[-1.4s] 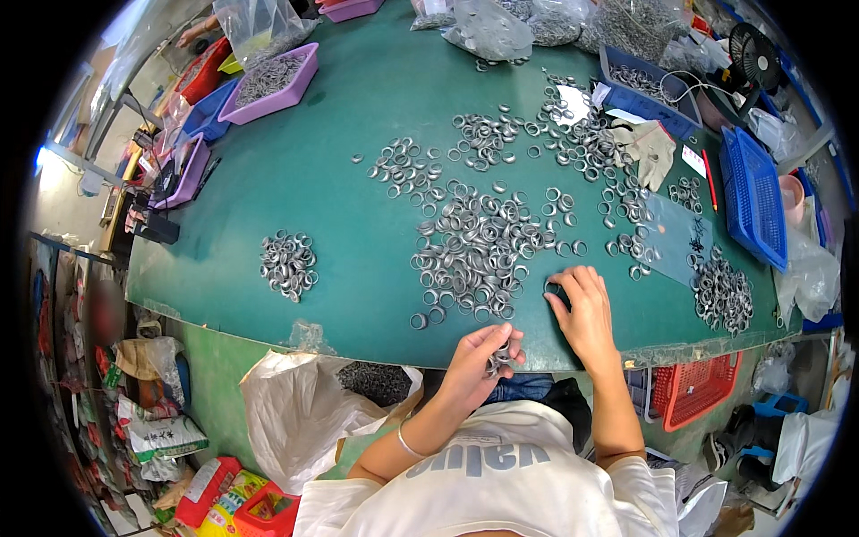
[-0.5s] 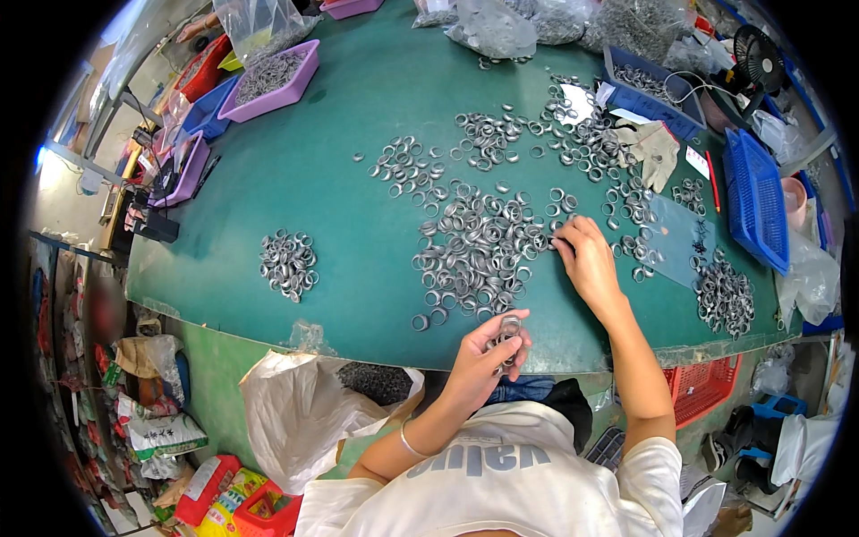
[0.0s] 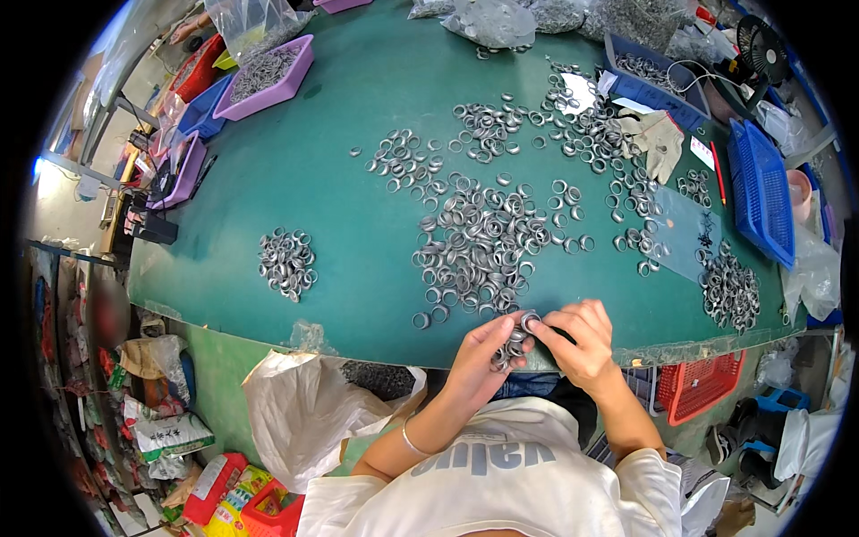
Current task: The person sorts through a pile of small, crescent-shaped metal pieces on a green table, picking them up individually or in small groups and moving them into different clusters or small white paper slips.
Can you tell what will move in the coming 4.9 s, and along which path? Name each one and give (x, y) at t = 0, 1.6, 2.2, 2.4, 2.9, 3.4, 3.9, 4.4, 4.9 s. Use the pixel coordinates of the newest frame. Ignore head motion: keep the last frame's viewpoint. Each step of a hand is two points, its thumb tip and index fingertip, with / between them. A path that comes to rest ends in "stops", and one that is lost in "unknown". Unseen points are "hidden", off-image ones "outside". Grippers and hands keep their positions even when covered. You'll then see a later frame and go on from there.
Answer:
handful of metal rings: (510, 345) (386, 301) (295, 258) hidden hidden hidden hidden hidden hidden
cluster of metal rings: (405, 161) (405, 161) (405, 161) (405, 161) (405, 161) (414, 152) (442, 175) hidden hidden
cluster of metal rings: (487, 129) (487, 129) (487, 129) (487, 129) (487, 129) (484, 136) (517, 180) hidden hidden
left hand: (508, 321)/(529, 311) (414, 295)/(410, 276) (319, 266)/(307, 247) (328, 269)/(317, 247) (334, 241)/(324, 223) (428, 139)/(419, 125) (444, 182)/(455, 159) (447, 122)/(460, 106) (471, 178)/(490, 168)
right hand: (545, 340)/(538, 325) (533, 329)/(530, 324) (535, 320)/(530, 315) (560, 311)/(558, 300) (579, 226)/(584, 188) (485, 121)/(491, 99) (516, 206)/(498, 184) (477, 127)/(476, 122) (699, 210)/(699, 208)

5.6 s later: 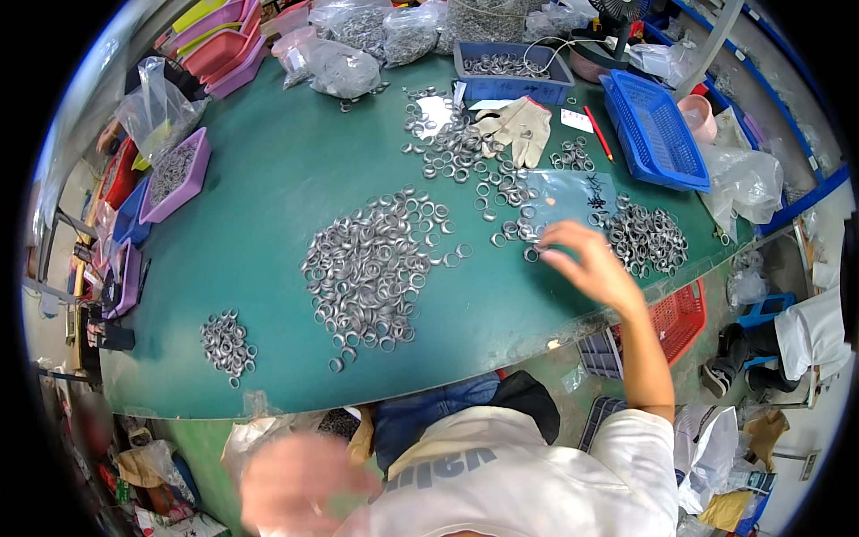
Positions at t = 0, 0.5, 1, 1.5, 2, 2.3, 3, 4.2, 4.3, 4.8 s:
metal ring: hidden hidden hidden hidden hidden (433, 284) (432, 325) hidden hidden hidden
right hand: (548, 256)/(548, 246) (420, 302)/(422, 258) (420, 356)/(399, 314) (430, 275)/(420, 258) (441, 272)/(440, 257) (439, 288)/(442, 282) (438, 324)/(435, 324) (435, 358)/(435, 352) (427, 368)/(425, 364) (428, 342)/(430, 337)

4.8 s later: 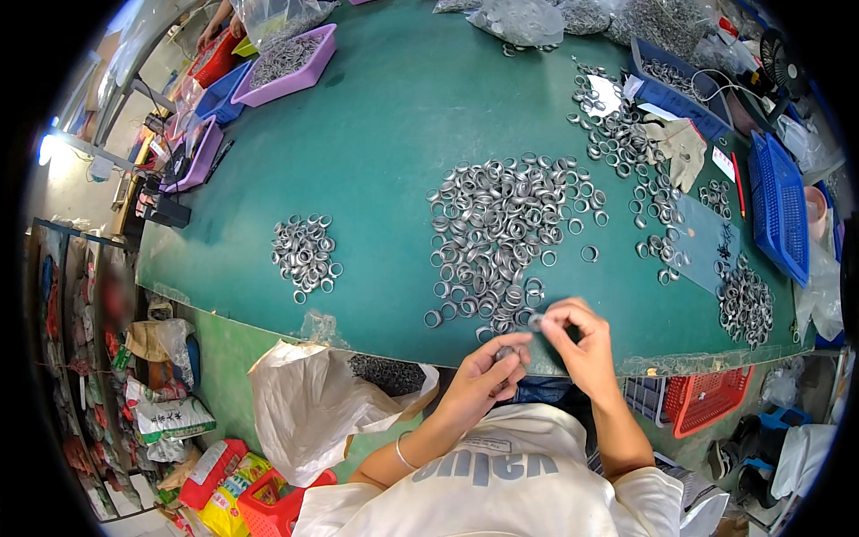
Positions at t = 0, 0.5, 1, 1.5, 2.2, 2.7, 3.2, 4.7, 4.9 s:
handful of metal rings: (505, 356) (499, 366) (497, 378) (494, 385) (499, 374) (497, 378) (497, 369) (490, 372) (494, 381)
metal ring: hidden hidden (541, 323) (544, 334) (516, 352) hidden hidden hidden hidden
left hand: (516, 355)/(532, 339) (515, 356)/(530, 352) (510, 354)/(527, 348) (507, 365)/(524, 355) (506, 345)/(522, 341) (512, 354)/(526, 342) (509, 353)/(518, 347) stops
right hand: (540, 328)/(543, 323) (533, 318)/(538, 306) (539, 321)/(544, 313) (546, 344)/(552, 324) (522, 347)/(528, 344) (550, 297)/(553, 286) (539, 311)/(546, 301) (533, 338)/(532, 325) (533, 309)/(523, 291)

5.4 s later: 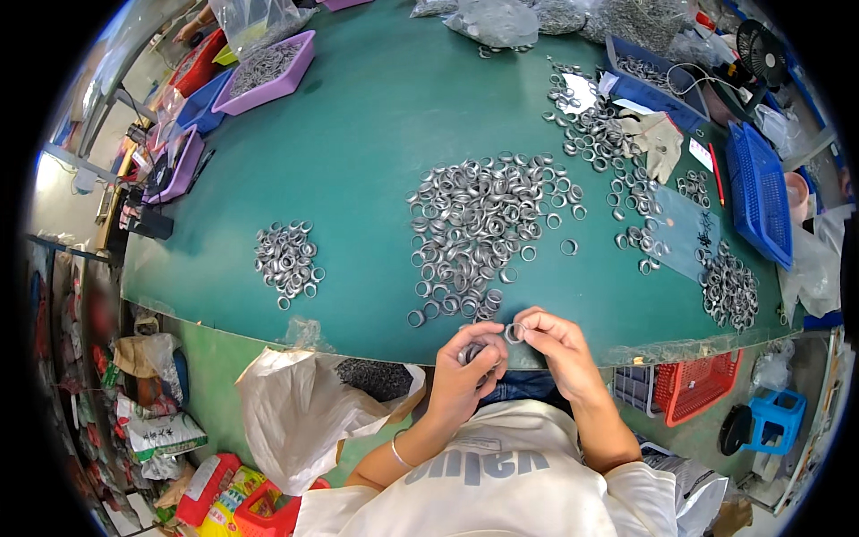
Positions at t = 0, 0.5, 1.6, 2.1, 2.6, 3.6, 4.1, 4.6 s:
handful of metal rings: (474, 357) (478, 370) (476, 369) (472, 371) (476, 371) (480, 357) (335, 293) (283, 251)
metal ring: hidden hidden hidden hidden (537, 318) (502, 347) hidden hidden
left hand: (491, 344)/(499, 326) (475, 338)/(495, 341) (464, 334)/(490, 328) (478, 344)/(489, 334) (486, 346)/(496, 338) (498, 359)/(503, 336) (349, 292)/(349, 273) (303, 258)/(302, 236)
right hand: (521, 338)/(515, 336) (508, 305)/(503, 289) (520, 312)/(517, 309) (512, 320)/(503, 299) (539, 312)/(520, 303) (504, 349)/(504, 324) (500, 348)/(492, 331) (502, 348)/(493, 342)

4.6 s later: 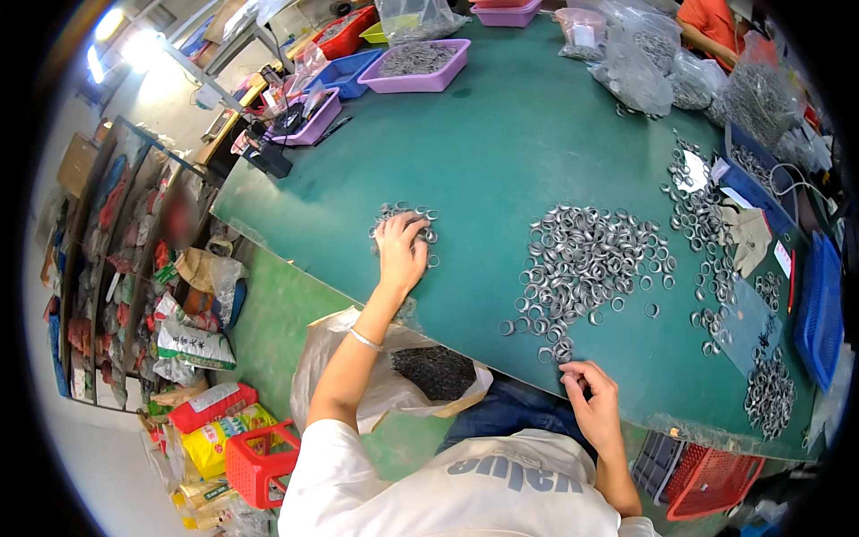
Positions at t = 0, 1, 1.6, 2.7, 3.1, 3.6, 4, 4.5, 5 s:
white paper slip: (694, 172) (694, 172) (694, 172) (694, 172) (694, 172) (690, 178) (690, 188) (679, 203) (671, 212)
left hand: (418, 241)/(424, 222) (407, 254)/(367, 221) (411, 252)/(377, 222) (399, 251)/(378, 224) (564, 170)/(563, 137) (674, 199)/(680, 179) (669, 174)/(676, 157) (666, 195)/(673, 190) (633, 215)/(640, 208)
right hand: (568, 378)/(564, 370) (687, 309)/(707, 281) (647, 260)/(665, 224) (633, 227)/(637, 205) (676, 218)/(686, 204) (669, 234)/(674, 214) (690, 215)/(699, 198) (688, 211)/(700, 195) (699, 229)/(701, 212)

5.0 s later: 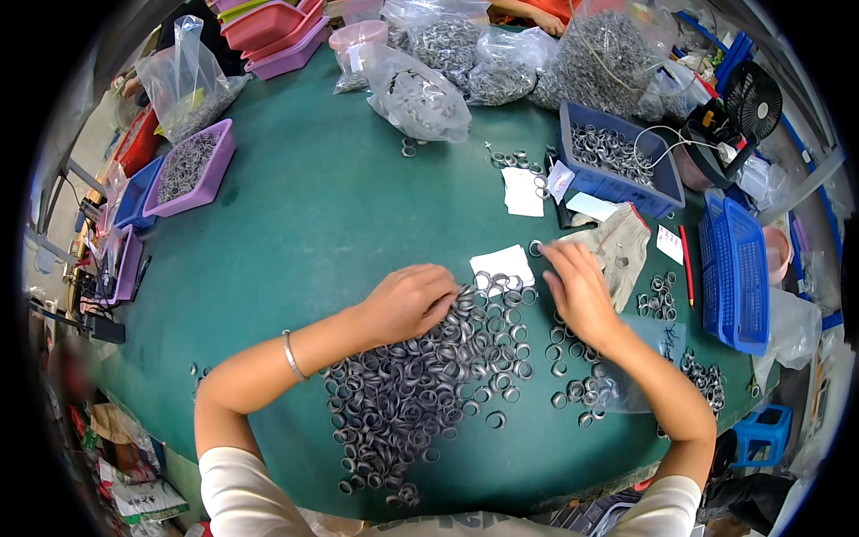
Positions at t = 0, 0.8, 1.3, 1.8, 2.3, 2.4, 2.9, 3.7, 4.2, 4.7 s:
white paper slip: (502, 270) (509, 267) (510, 269) (511, 270) (512, 221) (517, 205) stops
left hand: (448, 301)/(456, 288) (495, 280)/(487, 253) (493, 279)/(484, 258) (493, 273)/(487, 256) (500, 219)/(493, 210) (511, 204)/(504, 197) (491, 171)/(500, 149) (482, 169)/(500, 160) (469, 178)/(481, 169) (463, 188)/(476, 181)
right hand: (547, 278)/(546, 254) (525, 308)/(532, 278) (526, 315)/(528, 289) (526, 315)/(526, 288) (528, 317)/(528, 291) (530, 318)/(529, 295) (541, 197)/(545, 173) (538, 174)/(533, 169) (526, 250)/(522, 244) (534, 227)/(534, 221)

